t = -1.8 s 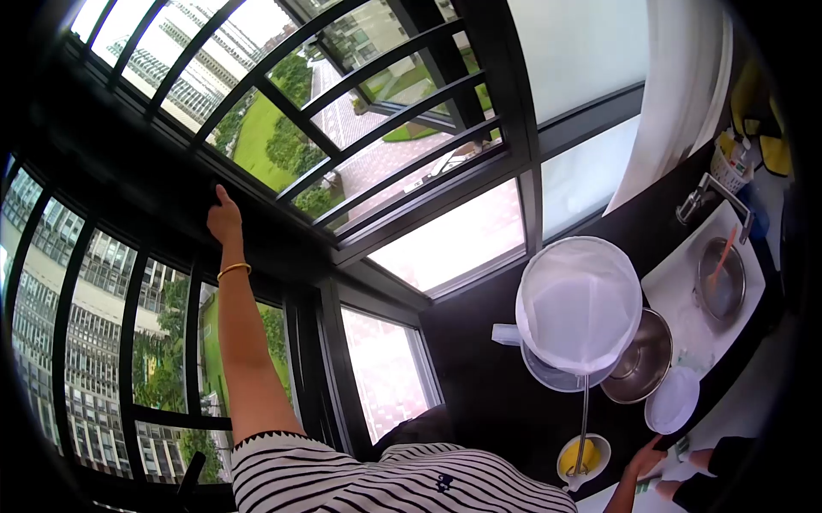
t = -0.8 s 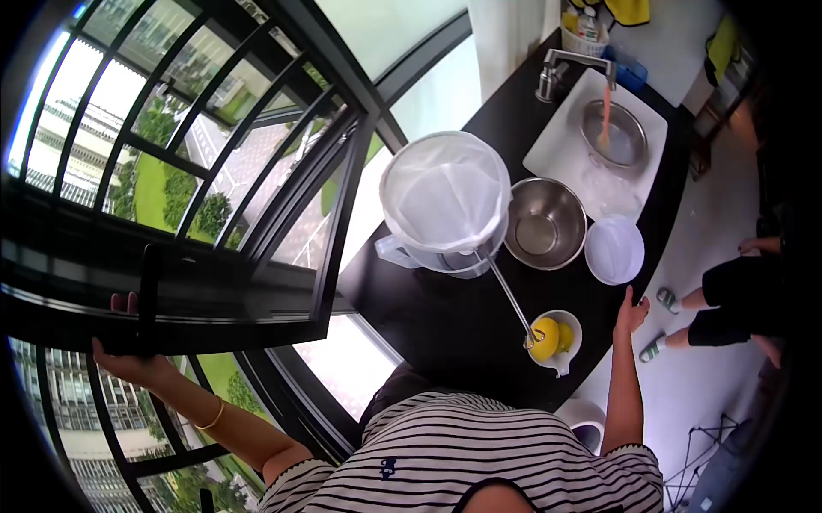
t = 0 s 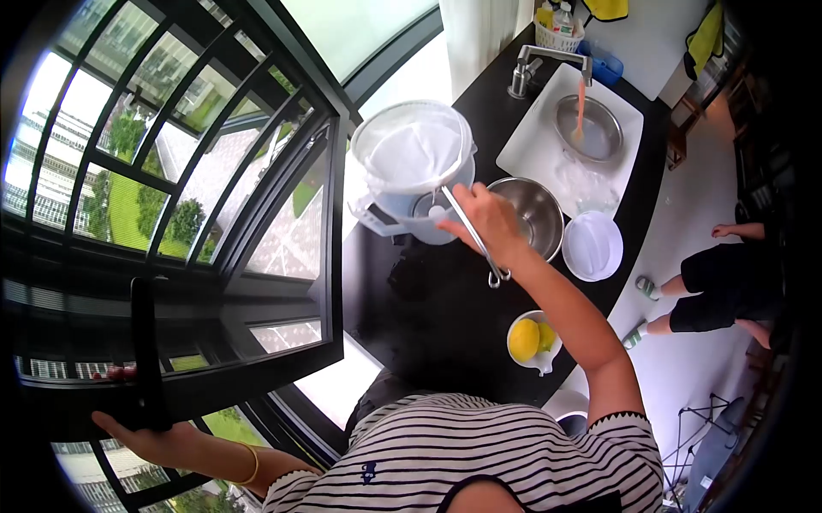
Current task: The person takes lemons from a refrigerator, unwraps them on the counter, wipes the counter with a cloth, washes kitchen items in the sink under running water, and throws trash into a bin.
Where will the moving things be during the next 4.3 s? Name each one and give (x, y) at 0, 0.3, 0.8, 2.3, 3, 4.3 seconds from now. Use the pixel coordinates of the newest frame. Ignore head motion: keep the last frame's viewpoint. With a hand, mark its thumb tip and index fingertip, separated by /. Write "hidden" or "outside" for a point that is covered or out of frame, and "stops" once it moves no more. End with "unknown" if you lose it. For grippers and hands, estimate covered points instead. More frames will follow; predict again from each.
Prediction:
clear plastic pitcher with mesh strainer: (415, 177) (456, 115) (461, 95) stops
black-framed window screen: (173, 199) (156, 209) (149, 127) hidden hidden hidden
glass casement window: (193, 83) (193, 83) (193, 83) (193, 83) (142, 72) (112, 97)
left hand: (95, 408)/(101, 382) (147, 464)/(126, 400) (546, 454)/(504, 439) (114, 144)/(114, 143) (137, 101)/(126, 89) (113, 140)/(111, 146)
right hand: (444, 224)/(463, 201) (473, 142)/(488, 116) (558, 257)/(558, 255) (327, 266)/(324, 253) (325, 240)/(336, 242) (322, 234)/(332, 237)

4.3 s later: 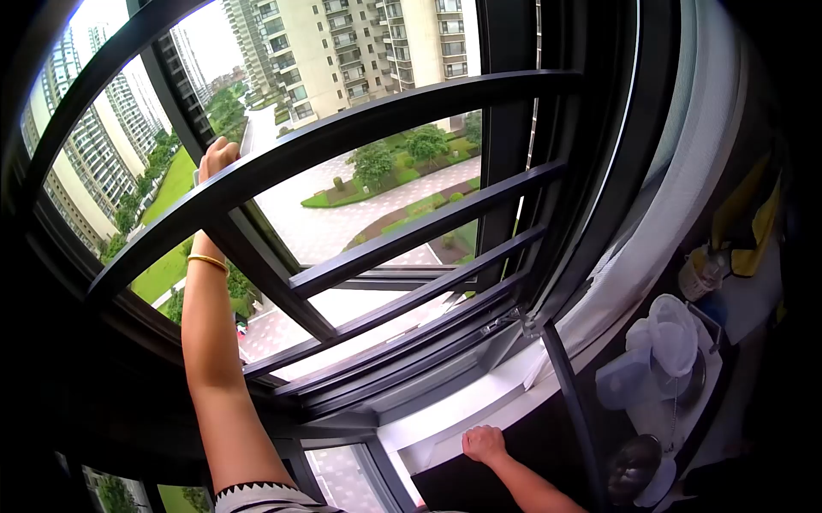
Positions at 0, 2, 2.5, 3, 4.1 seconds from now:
glass casement window: (340, 128) hidden hidden hidden (368, 183)

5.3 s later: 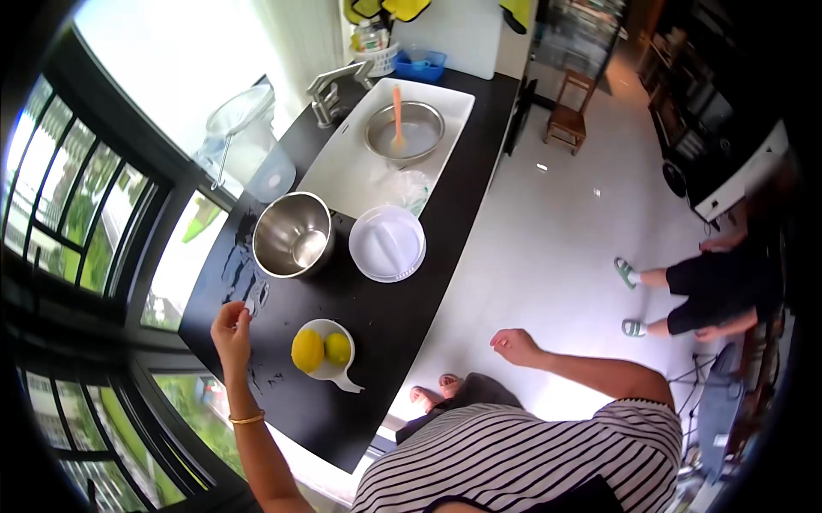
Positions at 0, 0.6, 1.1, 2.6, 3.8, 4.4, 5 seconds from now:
clear plastic pitcher with mesh strainer: (249, 147) (249, 147) (249, 147) (249, 147) (237, 94) (251, 108) (210, 147)
yellow cloth with black trim: (516, 13) (516, 13) outside (242, 366) (299, 195) (223, 289) (272, 233)
left hand: (243, 310)/(243, 306) (365, 183)/(363, 167) (403, 116)/(402, 114) (240, 352)/(219, 356) (288, 198)/(289, 192) (223, 274)/(211, 262) (265, 253)/(259, 232)
right hand: (495, 347)/(492, 343) (521, 9)/(527, 2) outside (272, 128)/(254, 110) (241, 81)/(237, 65) (247, 90)/(242, 73) (191, 146)/(188, 134)

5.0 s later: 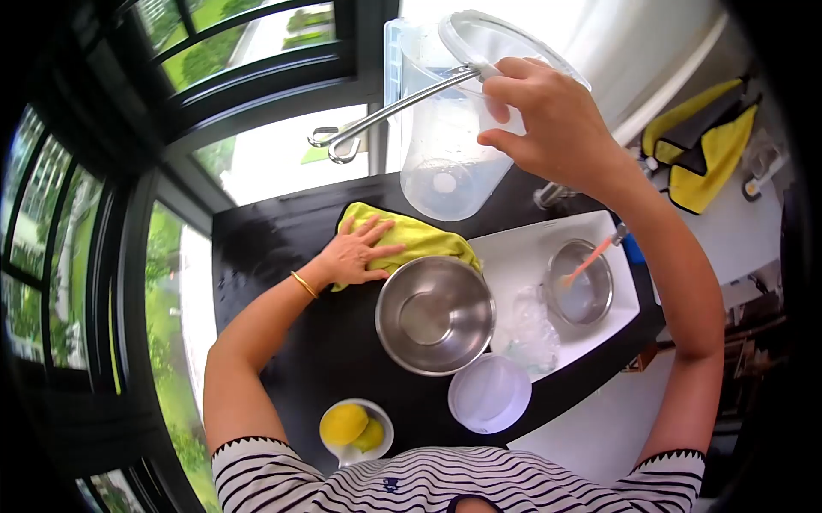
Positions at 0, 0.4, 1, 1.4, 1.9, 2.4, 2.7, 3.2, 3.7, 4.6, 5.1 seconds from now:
clear plastic pitcher with mesh strainer: (469, 122) (297, 165) (320, 169) (305, 183) (332, 169) (293, 204) (256, 230) (245, 247) (244, 258) stops
yellow cloth with black trim: (405, 241) (319, 279) (310, 331) (314, 331) (308, 334) (275, 341) (290, 342) stops
white sheer curtain: (649, 64) (649, 64) (649, 64) (649, 64) (649, 64) (649, 64) (649, 64) (649, 64) (649, 64) (464, 116) (501, 104)
left hand: (388, 274)/(404, 245) (296, 317)/(291, 312) (255, 319)/(250, 316) (266, 289)/(261, 282) (275, 306)/(265, 273) (223, 331)/(200, 314) (270, 299)/(255, 271) (269, 361)/(203, 325) (247, 392)/(221, 373) (316, 508)/(303, 504) (284, 500)/(273, 493)
right hand: (491, 133)/(511, 115) (289, 189)/(299, 160) (276, 195)/(290, 172) (265, 227)/(274, 192) (306, 201)/(317, 181) (243, 262)/(242, 240) (209, 301)/(202, 280) (218, 351)/(207, 337) (537, 86)/(537, 74) outside (555, 175)/(542, 145)

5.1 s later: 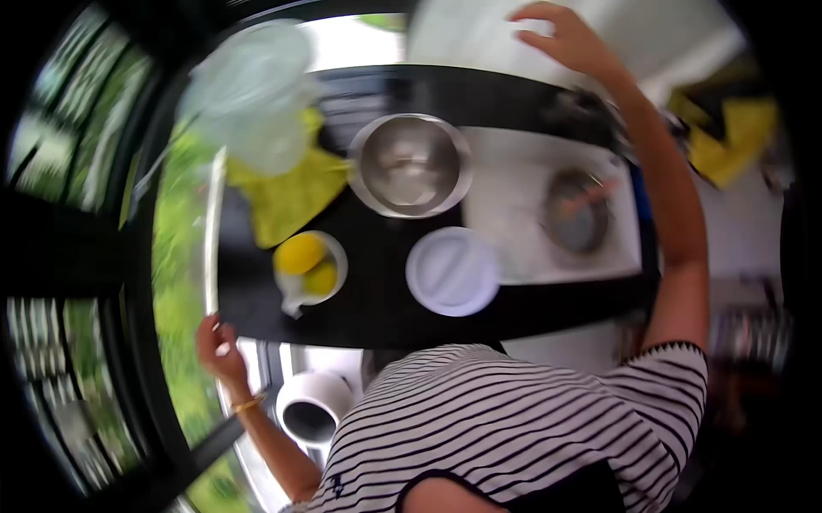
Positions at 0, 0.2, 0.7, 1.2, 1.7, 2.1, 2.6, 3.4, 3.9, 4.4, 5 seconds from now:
clear plastic bag with green print: (516, 244) (516, 244) (516, 244) (516, 244) (516, 244) (516, 244) (508, 206) (564, 242) (560, 287) (573, 227) (548, 207)
left hand: (223, 329)/(215, 317) (248, 271)/(247, 254) (578, 295)/(589, 287) (572, 248)/(567, 225) (540, 215)/(542, 210) (558, 189)/(566, 172) (540, 167)/(539, 162) (570, 230)/(576, 214) (570, 269)/(574, 259) (554, 235)/(548, 234) (544, 241)/(543, 209)
right hand: (520, 34)/(510, 11) (638, 186)/(634, 172) (593, 220)/(593, 210) (565, 111)/(564, 117) (587, 132)/(582, 133) (561, 208)/(562, 194) (527, 215)/(534, 191) unknown

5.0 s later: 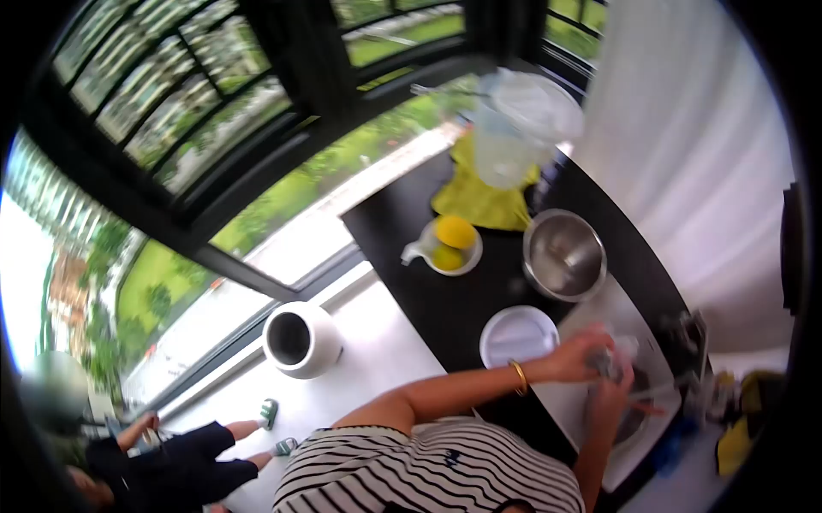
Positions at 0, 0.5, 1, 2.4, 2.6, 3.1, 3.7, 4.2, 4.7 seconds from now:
clear plastic bag with green print: (610, 362) (473, 269) (512, 294) (490, 275) stops
orange-handled utensil: (645, 408) (645, 408) (645, 408) (569, 415) (560, 410) (571, 420) (607, 392) (614, 401) (566, 384)
left hand: (592, 371)/(611, 347) (465, 297)/(444, 273) (494, 317)/(494, 302) (608, 376)/(608, 361) (613, 381)/(611, 369) (618, 400)/(611, 387) (617, 396)/(610, 393) (616, 410)/(614, 405) (600, 404)/(600, 399)
right hand: (601, 373)/(622, 357) (603, 131)/outside (672, 276)/(674, 261) (605, 391)/(603, 381) (605, 401)/(604, 390) (621, 392)/(618, 388) (622, 396)/(623, 389) (614, 426)/(617, 410) (606, 398)/(608, 391)

